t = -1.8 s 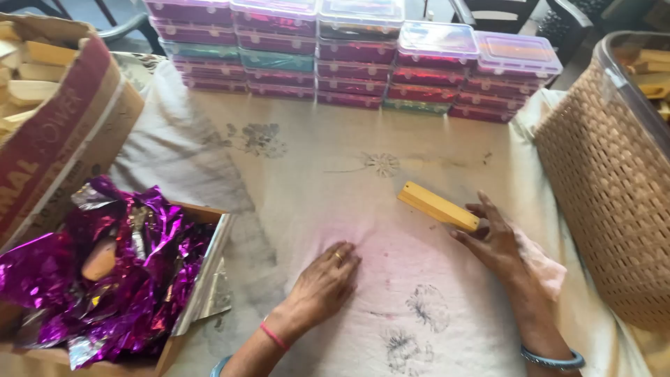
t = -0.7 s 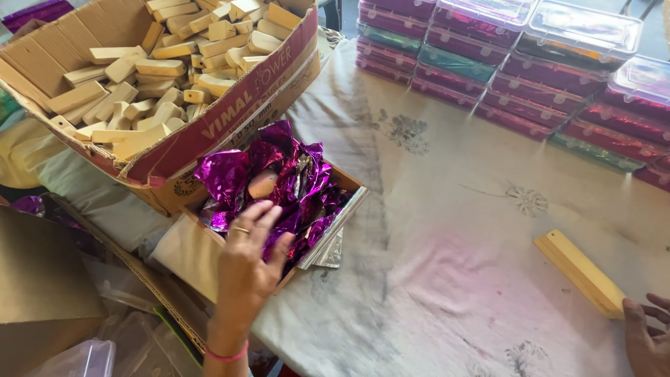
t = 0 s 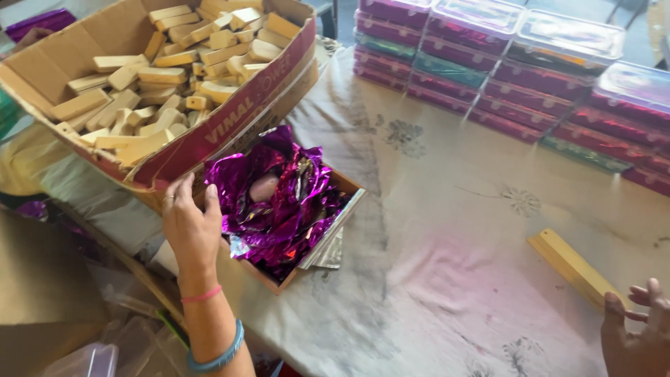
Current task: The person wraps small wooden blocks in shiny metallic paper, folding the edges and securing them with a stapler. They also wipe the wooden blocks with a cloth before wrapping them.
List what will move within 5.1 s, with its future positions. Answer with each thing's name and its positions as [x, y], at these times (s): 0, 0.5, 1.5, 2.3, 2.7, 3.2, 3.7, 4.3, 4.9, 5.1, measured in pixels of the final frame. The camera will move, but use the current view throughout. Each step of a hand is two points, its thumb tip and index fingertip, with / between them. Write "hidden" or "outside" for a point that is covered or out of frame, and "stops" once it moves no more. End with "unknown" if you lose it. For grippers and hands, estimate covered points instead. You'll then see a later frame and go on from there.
blue and silver foil sheet: hidden hidden hidden [357, 207] [365, 211] [363, 216] [362, 220] stops
left hand: [214, 186]/[194, 175] [280, 212]/[265, 187] [324, 223]/[309, 192] [336, 242]/[338, 222] [339, 230]/[340, 221] [356, 253]/[349, 246] [341, 238]/[336, 239] [337, 232]/[324, 246] [347, 240]/[333, 246] [341, 236]/[336, 244]
right hand: [609, 295]/[654, 292] [589, 300]/[609, 293] [344, 260]/[343, 250] [357, 241]/[362, 232] [374, 234]/[373, 230] [377, 235]/[370, 241] [375, 231]/[376, 226] [364, 256]/[368, 227] [373, 265]/[370, 228] [357, 265]/[360, 228]

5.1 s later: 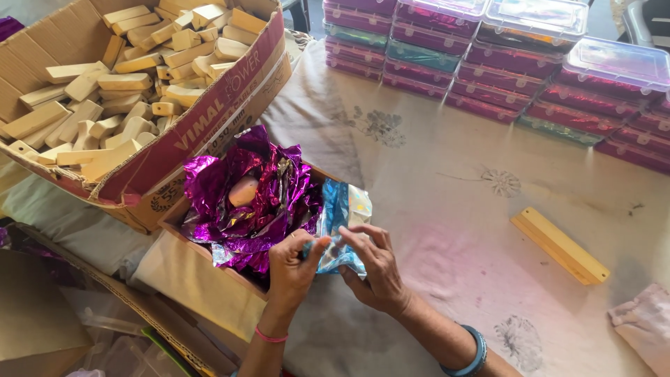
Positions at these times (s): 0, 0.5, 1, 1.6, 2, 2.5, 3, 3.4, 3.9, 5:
blue and silver foil sheet: [341, 223] [336, 225] [329, 218] [339, 221] [378, 199] [424, 217] [445, 217] [438, 225] [456, 215] [470, 220]
left hand: [326, 240]/[321, 249] [323, 239]/[323, 232] [324, 244]/[327, 222] [309, 254]/[308, 218] [309, 248]/[308, 221] [329, 253]/[323, 216] [413, 233]/[416, 201] [427, 257]/[429, 232] [387, 241]/[392, 218] [458, 202]/[439, 169]
right hand: [343, 268]/[343, 231] [342, 257]/[345, 243] [327, 270]/[336, 248] [357, 228]/[357, 234] [439, 199]/[430, 209] [485, 243]/[482, 252] [490, 257]/[491, 248] [491, 257]/[491, 245] [495, 263]/[495, 248] [491, 278]/[497, 273]

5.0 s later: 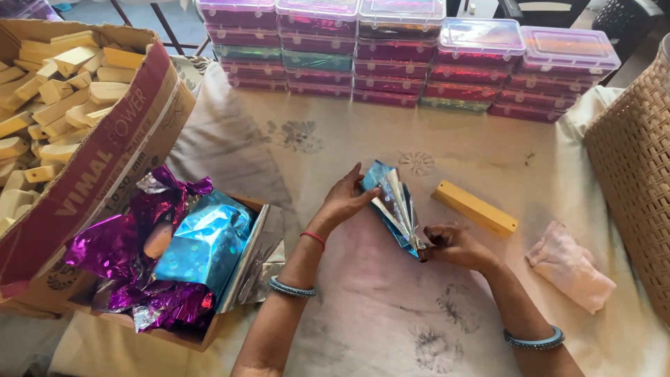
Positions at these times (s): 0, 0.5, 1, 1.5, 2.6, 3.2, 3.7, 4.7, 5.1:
blue and silver foil sheet: [394, 205] [396, 214] [390, 208] [402, 210] [403, 215] [404, 242] [407, 252] [405, 258] [403, 259]
left hand: [379, 192]/[358, 164] [371, 194]/[368, 166] [356, 231]/[347, 177] [385, 274]/[390, 258] [389, 264]/[390, 261] [412, 317]/[420, 310] [407, 328]/[429, 325] [399, 312]/[408, 286] [416, 233]/[420, 226]
right hand: [423, 256]/[427, 249] [421, 256]/[425, 245] [430, 222]/[429, 218] [438, 217]/[436, 210] [435, 217]/[438, 216] [434, 218]/[445, 197] [395, 258]/[392, 235] [387, 278]/[390, 236] [396, 278]/[390, 249]

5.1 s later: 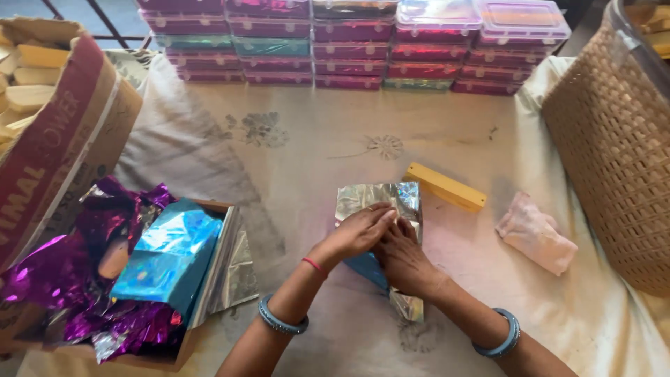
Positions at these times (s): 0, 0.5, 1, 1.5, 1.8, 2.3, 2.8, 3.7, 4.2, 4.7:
yellow wooden block: [445, 186] [445, 186] [445, 186] [445, 186] [445, 186] [441, 186] [402, 212] [380, 205] stops
left hand: [390, 216]/[394, 208] [402, 243]/[396, 214] [400, 264]/[397, 218] [408, 281]/[411, 242] [415, 301]/[419, 250] [415, 293]/[419, 250] [409, 296]/[419, 250] stops
right hand: [373, 262]/[366, 234] [395, 364]/[377, 329] [418, 295]/[418, 286] [426, 312]/[417, 303] [456, 290]/[452, 278] [443, 201]/[447, 169] [409, 224]/[406, 193] [378, 214]/[375, 187] [382, 208]/[379, 184] [392, 219]/[380, 189]

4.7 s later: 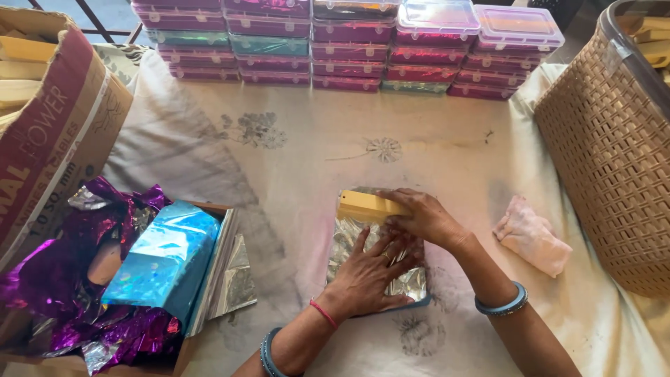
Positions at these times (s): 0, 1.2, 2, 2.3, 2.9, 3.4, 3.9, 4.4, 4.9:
yellow wooden block: [381, 208] [381, 217] [381, 217] [381, 219] [381, 222] [371, 213] [381, 219] [368, 213] hidden
blue and silver foil sheet: [378, 251] [376, 249] [377, 251] [370, 236] [379, 257] [387, 228] [374, 247] [369, 239] [378, 230]
left hand: [411, 300]/[418, 253] [413, 302]/[418, 254] [407, 296]/[418, 252] [362, 210]/[364, 197] [380, 312]/[393, 298] [372, 218]/[374, 196] [371, 293]/[372, 277] [357, 216]/[360, 179] [356, 222]/[362, 209]
right hand: [391, 221]/[379, 190] [397, 198]/[397, 181] [405, 216]/[404, 209] [408, 219]/[404, 212] [412, 228]/[407, 215] [413, 231]/[414, 223] [410, 231]/[408, 221] [414, 235]/[408, 222] [417, 229]/[413, 222]

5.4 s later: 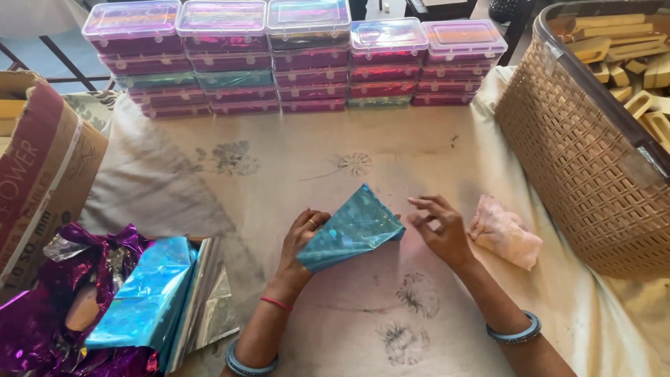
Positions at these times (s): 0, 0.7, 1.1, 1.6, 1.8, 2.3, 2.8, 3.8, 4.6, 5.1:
blue and silver foil sheet: [354, 230] [356, 249] [353, 241] [354, 235] [355, 231] [362, 233] [361, 269] [353, 268] [359, 253] [360, 258]
left hand: [332, 239]/[336, 229] [335, 239]/[337, 225] [337, 234]/[335, 224] [337, 234]/[335, 225] [335, 234]/[335, 225] [337, 244]/[335, 234] [363, 316]/[367, 279] [361, 291]/[351, 285] [339, 246]/[341, 229] [336, 245]/[337, 221]
right hand: [411, 216]/[410, 203] [413, 223]/[410, 217] [369, 218]/[365, 211] [368, 217]/[370, 213] [373, 218]/[372, 214] [375, 229]/[364, 221] [371, 244]/[364, 224] [365, 246]/[364, 225] [377, 248]/[378, 218] [382, 240]/[375, 218]

